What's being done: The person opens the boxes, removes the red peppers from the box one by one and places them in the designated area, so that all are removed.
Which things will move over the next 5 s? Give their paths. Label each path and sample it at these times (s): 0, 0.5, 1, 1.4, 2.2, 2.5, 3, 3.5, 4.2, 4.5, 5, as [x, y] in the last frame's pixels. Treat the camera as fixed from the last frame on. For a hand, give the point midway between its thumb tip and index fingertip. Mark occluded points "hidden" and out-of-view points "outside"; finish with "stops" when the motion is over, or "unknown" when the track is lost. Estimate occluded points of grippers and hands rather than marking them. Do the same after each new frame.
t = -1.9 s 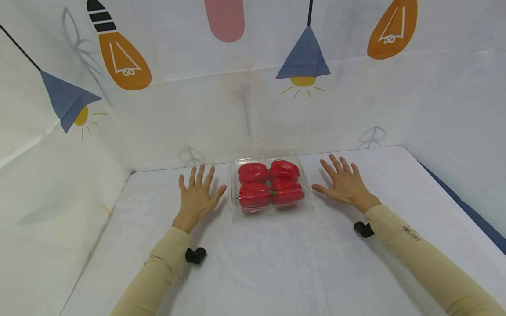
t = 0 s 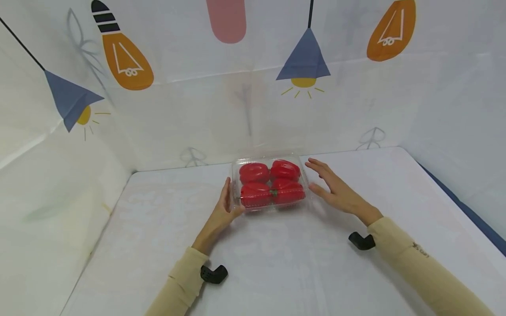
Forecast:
right hand: [310, 177] [297, 192] [290, 193] [291, 193] [291, 193] [292, 193] [294, 194] [295, 195] [296, 196] [297, 195] [298, 189]

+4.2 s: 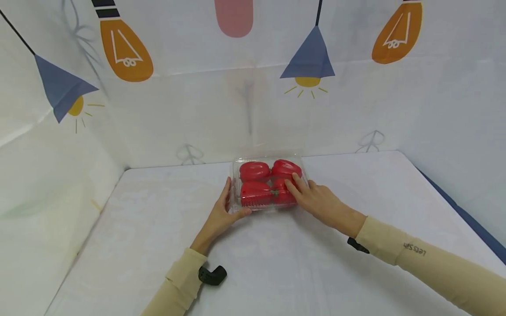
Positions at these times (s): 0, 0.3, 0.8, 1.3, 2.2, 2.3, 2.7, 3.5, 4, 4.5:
clear plastic clamshell box: [270, 183] [271, 182] [270, 181] [272, 179] [269, 166] [269, 164] [269, 161] stops
right hand: [298, 197] [299, 196] [300, 189] [307, 169] [307, 131] [306, 128] [304, 124] [304, 128] [307, 137] [303, 152]

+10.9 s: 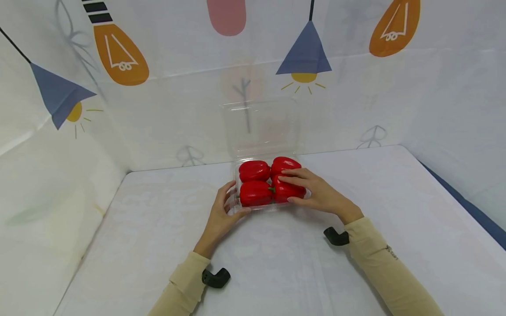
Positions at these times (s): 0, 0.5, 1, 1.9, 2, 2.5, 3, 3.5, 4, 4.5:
red bell pepper: [289, 188] [290, 187] [294, 186] [299, 176] [299, 174] [301, 168] [308, 161] [315, 158] [323, 157] [325, 161]
right hand: [286, 192] [289, 188] [292, 184] [302, 171] [303, 170] [311, 162] [319, 155] [327, 150] [336, 149] [338, 153]

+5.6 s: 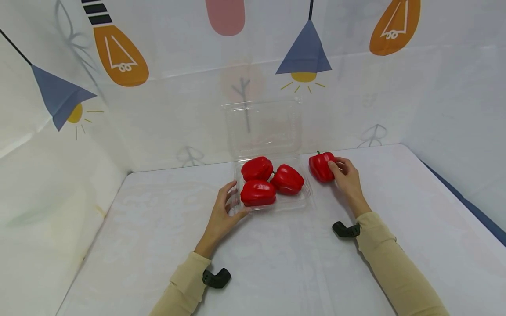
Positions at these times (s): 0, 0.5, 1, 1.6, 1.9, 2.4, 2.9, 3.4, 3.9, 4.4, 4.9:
right hand: [336, 160] [333, 162] [334, 163] [335, 163] [338, 162] [341, 159] [337, 158] [323, 162] [307, 172] [296, 181] [292, 186]

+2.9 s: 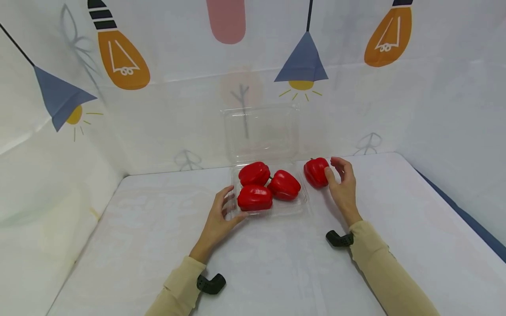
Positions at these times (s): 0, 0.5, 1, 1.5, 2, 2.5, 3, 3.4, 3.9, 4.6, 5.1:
red bell pepper: [285, 185] [285, 185] [285, 185] [285, 185] [284, 185] [284, 185] [284, 184] [285, 183] [286, 180] [289, 174] [294, 170]
right hand: [333, 164] [319, 167] [304, 177] [293, 185] [288, 190] [288, 189] [289, 186] [289, 184] [291, 182] [298, 175] [304, 168]

